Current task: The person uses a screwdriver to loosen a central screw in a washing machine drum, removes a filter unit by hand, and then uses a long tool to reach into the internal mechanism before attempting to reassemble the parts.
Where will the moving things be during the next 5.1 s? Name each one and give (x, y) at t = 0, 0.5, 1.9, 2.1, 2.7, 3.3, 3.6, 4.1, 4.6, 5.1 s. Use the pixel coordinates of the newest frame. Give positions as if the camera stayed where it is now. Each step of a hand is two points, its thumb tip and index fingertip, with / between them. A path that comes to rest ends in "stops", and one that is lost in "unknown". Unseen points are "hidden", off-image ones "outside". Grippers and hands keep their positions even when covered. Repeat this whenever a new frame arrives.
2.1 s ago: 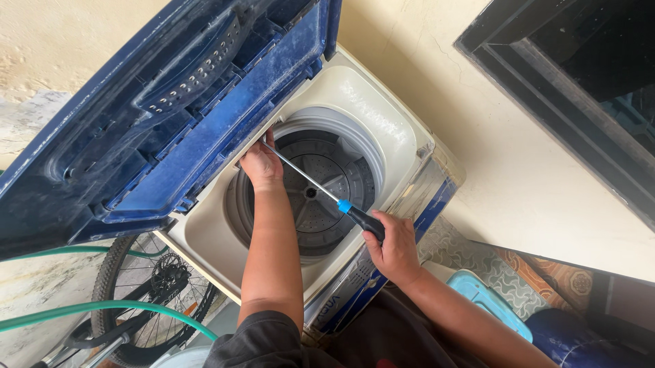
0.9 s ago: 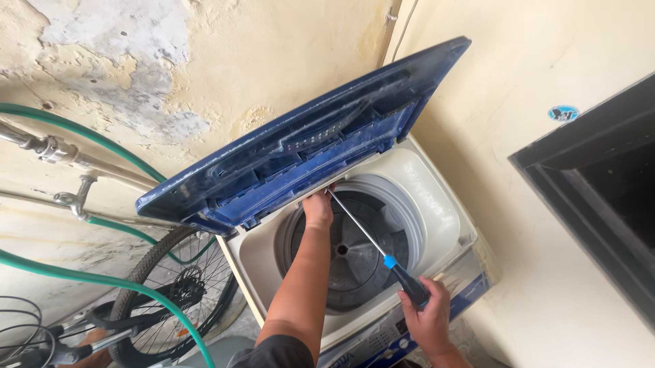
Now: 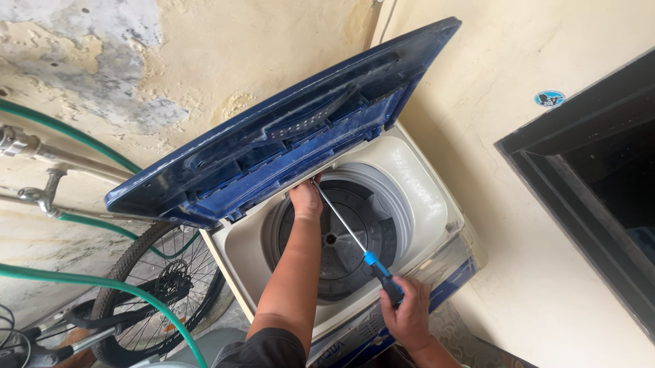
long screwdriver with blue and black handle: (361, 246) (364, 251) (409, 236) (413, 237) (408, 245) (412, 249) (408, 252) (406, 260) (402, 260) (398, 259)
left hand: (303, 166)/(305, 162) (303, 166)/(307, 162) (300, 176)/(299, 176) (293, 194)/(297, 194) (287, 175)/(298, 183) (286, 172)/(295, 180) (291, 165)/(294, 180) (286, 170)/(292, 182) stops
right hand: (383, 293)/(398, 277) (385, 297)/(400, 283) (465, 271)/(460, 262) (468, 273)/(463, 264) (465, 285)/(459, 276) (467, 291)/(462, 282) (463, 293)/(456, 283) (462, 300)/(456, 290) (458, 300)/(452, 291) (455, 297)/(449, 287)

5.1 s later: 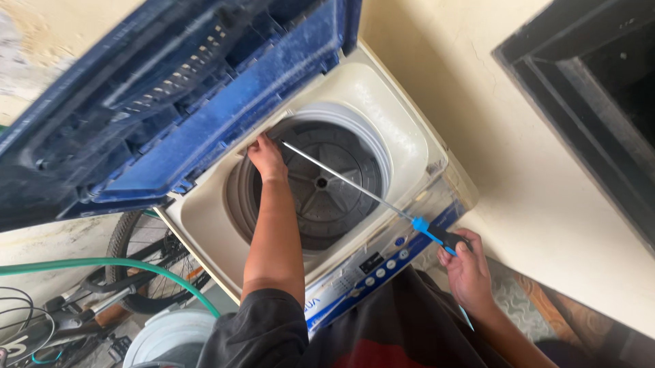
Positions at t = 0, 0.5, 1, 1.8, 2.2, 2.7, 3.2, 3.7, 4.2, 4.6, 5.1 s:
long screwdriver with blue and black handle: (395, 210) (397, 199) (404, 196) (395, 208) (398, 202) (394, 201) (396, 204) (393, 205) (396, 204) (407, 209) (439, 312)
left hand: (255, 124)/(268, 134) (268, 124)/(272, 125) (265, 124)/(279, 135) (256, 124)/(266, 123) (258, 122)/(270, 121) (267, 125)/(276, 131) (262, 122)/(271, 121) (264, 119)/(275, 129) (265, 125)/(281, 133) (285, 197)/(298, 183) (363, 274)/(364, 267)
right hand: (460, 245)/(454, 233) (459, 240)/(451, 230) (464, 237)/(457, 227) (462, 238)/(453, 228) (463, 239)/(454, 229) (460, 236)/(451, 227) (462, 240)/(452, 231) (459, 239)/(450, 231) (461, 238)/(452, 230) (469, 249)/(460, 241) outside

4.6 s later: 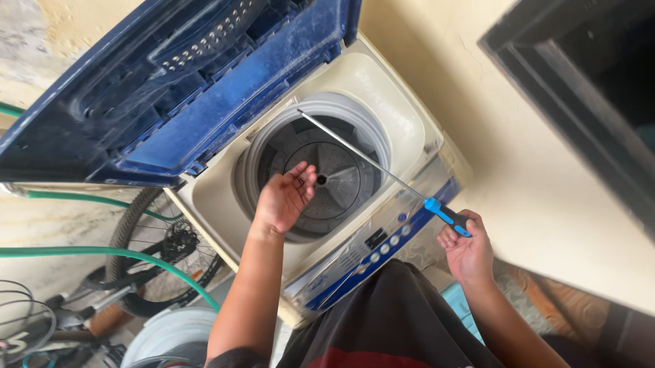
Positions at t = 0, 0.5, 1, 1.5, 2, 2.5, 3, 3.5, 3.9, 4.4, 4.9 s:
long screwdriver with blue and black handle: (407, 188) (443, 287) outside outside outside outside outside (389, 328) (407, 254) (356, 185) (331, 178)
left hand: (291, 179)/(303, 165) (367, 244)/(368, 240) (423, 325)/(414, 331) (412, 353)/(406, 348) (429, 350)/(427, 348) (430, 359)/(427, 358) outside (332, 288)/(339, 280) (286, 238)/(285, 230) (303, 218)/(298, 214) (311, 223)/(311, 222)
right hand: (469, 222)/(460, 215) (484, 359)/(475, 345) outside outside outside outside outside outside (436, 303)/(445, 288) (373, 190)/(380, 175) (329, 181)/(332, 168)

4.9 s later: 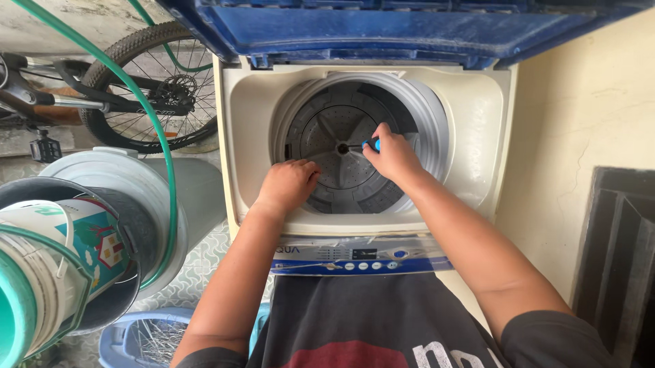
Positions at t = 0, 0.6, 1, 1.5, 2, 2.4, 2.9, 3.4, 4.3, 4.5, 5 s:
long screwdriver with blue and black handle: (367, 145) (360, 145) (361, 147) (361, 149) (360, 150) (369, 144) (353, 150) stops
right hand: (364, 147)/(377, 137) (361, 148)/(372, 137) (362, 149)/(374, 139) (362, 150)/(374, 141) (363, 159)/(366, 144) (374, 144)/(385, 133) (356, 159)/(359, 140) stops

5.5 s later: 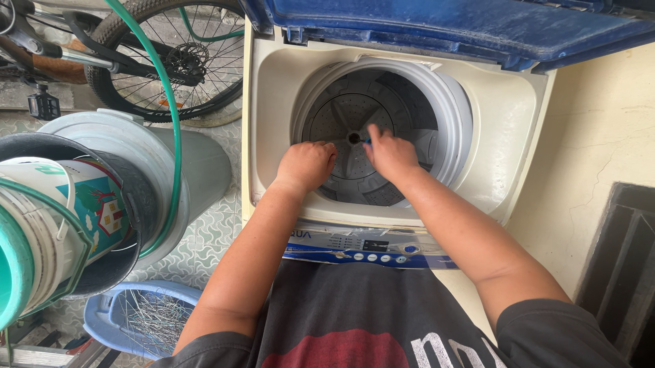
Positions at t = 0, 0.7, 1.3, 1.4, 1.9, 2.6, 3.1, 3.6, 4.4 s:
long screwdriver with blue and black handle: (365, 141) (370, 140) (371, 141) (369, 139) (371, 140) (435, 154) (494, 297) outside (292, 290)
left hand: (333, 154)/(330, 155) (335, 152)/(331, 154) (334, 152)/(330, 154) (334, 151)/(331, 153) (335, 150)/(332, 151) (341, 150)/(342, 141) (376, 208)/(384, 204) (355, 337)/(362, 330) (294, 291)/(297, 287)
right hand: (365, 150)/(374, 129) (368, 145)/(379, 129) (370, 148)/(380, 133) (371, 147)/(381, 128) (370, 147)/(385, 131) (463, 159)/(475, 152) (547, 356)/(544, 324) outside (286, 287)/(288, 289)

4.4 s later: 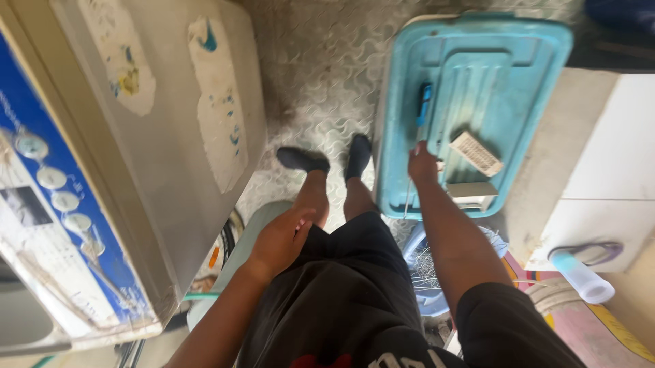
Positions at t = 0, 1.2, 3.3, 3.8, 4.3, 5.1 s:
long screwdriver with blue and black handle: (420, 138) hidden hidden hidden outside outside
left hand: (310, 224)/(312, 211) outside outside outside outside outside
right hand: (410, 149)/(417, 144) (226, 145)/(227, 131) unknown

